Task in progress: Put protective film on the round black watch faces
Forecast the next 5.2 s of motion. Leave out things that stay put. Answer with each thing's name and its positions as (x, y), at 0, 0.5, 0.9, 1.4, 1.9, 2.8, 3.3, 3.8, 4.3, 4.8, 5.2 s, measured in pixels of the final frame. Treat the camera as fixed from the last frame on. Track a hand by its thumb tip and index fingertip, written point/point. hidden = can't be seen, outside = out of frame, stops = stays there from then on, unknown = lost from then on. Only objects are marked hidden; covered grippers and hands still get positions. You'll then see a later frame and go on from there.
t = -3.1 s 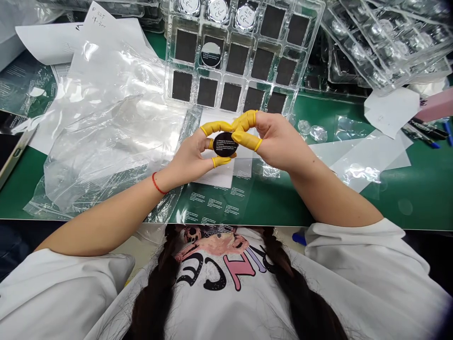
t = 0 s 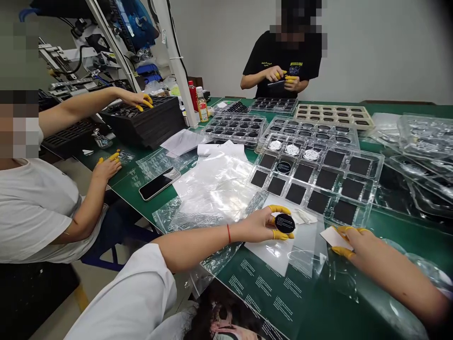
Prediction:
small yellow and white scraper: hidden (330, 231) (332, 223) (296, 230) (300, 219) (294, 244) (293, 236) (288, 238) (291, 226) (297, 221) (298, 218)
left hand: (296, 241)/(289, 217) (297, 244)/(289, 218) (296, 247)/(295, 222) (297, 246)/(294, 221) (297, 249)/(297, 224) (294, 248)/(294, 222) (295, 246)/(292, 222) (291, 244)/(291, 221) (292, 244)/(292, 222) stops

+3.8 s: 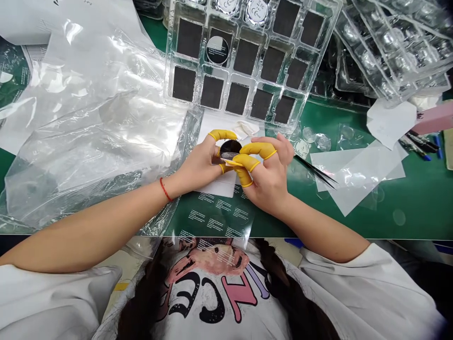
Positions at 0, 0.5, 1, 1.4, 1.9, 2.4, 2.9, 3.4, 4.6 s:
round black watch face: (231, 151) (229, 152) (230, 152) (232, 152) (230, 150) (266, 67) (245, 61) stops
round black watch face: (257, 10) (257, 10) (257, 10) (257, 10) (257, 10) (257, 10) (256, 9) (242, 65) (229, 151)
small yellow and white scraper: (232, 162) (235, 147) (240, 139) (242, 134) (266, 144) (272, 142) stops
round protective film with white text: (229, 151) (227, 153) (229, 152) (229, 151) (226, 146) (235, 109) (245, 61) stops
left hand: (236, 167)/(233, 141) (237, 167)/(235, 141) (239, 169)/(237, 139) (241, 172)/(237, 142) (238, 168)/(234, 138) (234, 159)/(230, 125) (231, 154)/(231, 131) (225, 128)/(229, 126) (238, 169)/(232, 138)
right hand: (238, 163)/(235, 164) (241, 154)/(234, 149) (245, 147)/(236, 137) (250, 138)/(242, 131) (272, 129)/(264, 131) (261, 74)/(264, 55) (259, 12)/outside (245, 74)/(248, 57) (304, 119)/(309, 126)

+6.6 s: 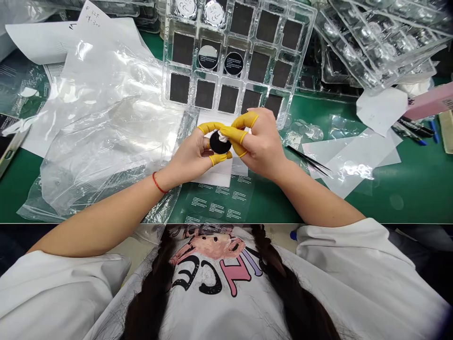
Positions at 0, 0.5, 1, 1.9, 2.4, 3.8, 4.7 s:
round black watch face: (220, 143) (213, 133) (220, 143) (203, 119) (175, 100) (223, 144) (222, 144)
white wiping cloth: (223, 137) (221, 145) (224, 137) (239, 121) stops
clear sheet of printed protective films: (219, 198) (219, 198) (219, 198) (225, 162) (225, 116) (240, 184) (240, 184)
left hand: (232, 159)/(224, 129) (227, 151)/(214, 121) (233, 158)/(224, 131) (218, 139)/(198, 100) (201, 122)/(160, 79) (231, 165)/(225, 131) (231, 163)/(225, 129)
right hand: (231, 136)/(221, 135) (228, 147)/(221, 147) (227, 140)/(219, 135) (252, 112)/(246, 102) (251, 130)/(248, 95) (225, 131)/(231, 141) (223, 133)/(229, 139)

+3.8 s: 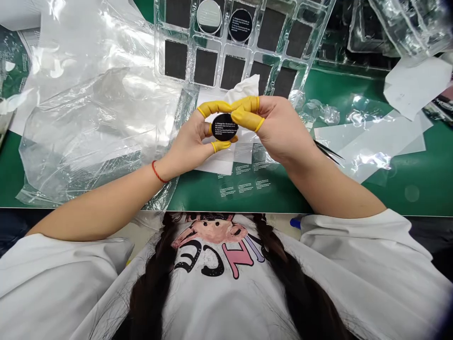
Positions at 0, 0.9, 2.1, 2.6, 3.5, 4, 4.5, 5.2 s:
round black watch face: (224, 127) (224, 127) (224, 126) (221, 124) (223, 125) (222, 126) (223, 127) (232, 99)
small yellow and white scraper: (266, 115) (266, 115) (266, 115) (267, 117) (232, 103) (223, 134) (228, 110) (267, 124)
round protective film with white text: (225, 127) (224, 128) (224, 126) (222, 120) (224, 121) (224, 122) (225, 123) (248, 82)
left hand: (233, 150)/(227, 111) (233, 149)/(227, 108) (234, 149)/(227, 111) (234, 147)/(226, 110) (236, 144)/(228, 114) (232, 146)/(227, 114) (234, 145)/(228, 114) (233, 141)/(223, 97)
right hand: (226, 110)/(234, 123) (224, 112)/(232, 121) (238, 106)/(242, 107) (270, 121)/(272, 114) (241, 106)/(237, 108) (228, 133)/(221, 133) (234, 111)/(235, 114) (231, 84)/(228, 64)

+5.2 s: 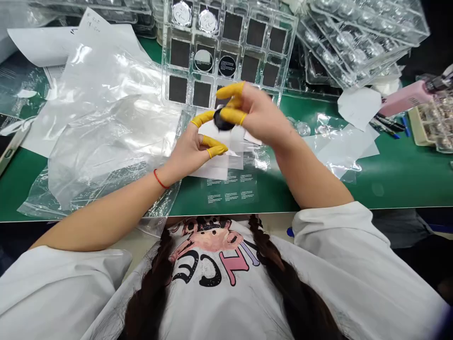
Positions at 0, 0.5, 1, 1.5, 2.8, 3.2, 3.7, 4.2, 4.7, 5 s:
round black watch face: (224, 118) (253, 78) stops
round black watch face: (207, 21) (207, 21) (217, 85) (224, 135) hidden (210, 137) (212, 139) (208, 128) (216, 133) (219, 137)
white wiping cloth: (232, 114) (232, 114) (232, 114) hidden hidden (207, 133) (207, 131) (230, 117) stops
clear sheet of printed protective films: (230, 181) (230, 181) (230, 181) (230, 181) (230, 181) (230, 181) (230, 181) (231, 163) (233, 176) (233, 176)
round protective film with white text: (236, 105) (252, 77) stops
left hand: (228, 150)/(217, 117) (221, 144)/(220, 124) (211, 126)/(218, 123) (232, 150)/(224, 120) (230, 157)/(223, 135) (228, 154)/(219, 129) (226, 152)/(216, 124) (224, 145)/(207, 112) (227, 152)/(218, 120) (234, 157)/(224, 125)
right hand: (223, 108)/(220, 94) (228, 30)/(225, 34) (210, 25)/(218, 11) (221, 129)/(223, 125) (211, 141)/(204, 145) (215, 137)/(206, 139) (212, 131)/(207, 134) (241, 118)/(243, 120) (243, 121)/(246, 124) (221, 132)/(229, 138)

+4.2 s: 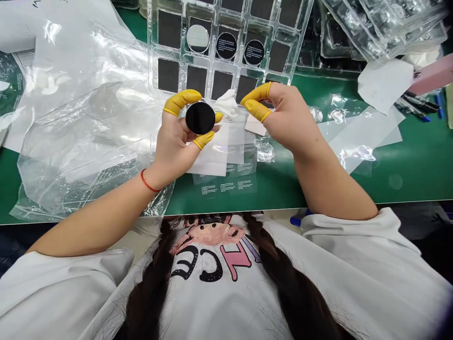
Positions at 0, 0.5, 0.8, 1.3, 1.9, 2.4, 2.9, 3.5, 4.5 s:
round black watch face: (200, 118) (212, 122) (216, 127) (216, 127) (215, 127) (215, 127) (215, 126) (217, 132) (217, 131)
small yellow and white scraper: (256, 125) (256, 125) (256, 125) (256, 125) (256, 125) (256, 125) (256, 125) (261, 114) (222, 139)
clear sheet of printed protective films: (228, 159) (230, 173) stops
left hand: (218, 138)/(198, 99) (223, 146)/(212, 109) (231, 152)/(219, 114) (230, 148)/(218, 114) (231, 152)/(218, 115) (230, 151)/(219, 115) (225, 149)/(217, 114) (223, 153)/(221, 123) (224, 153)/(221, 124)
right hand: (239, 105)/(242, 107) (241, 108)/(244, 112) (215, 123)/(224, 129) (220, 121)/(222, 127) (220, 118)/(223, 125) (221, 118)/(222, 122) (228, 113)/(227, 119) (262, 120)/(266, 119) (231, 136)/(223, 138)

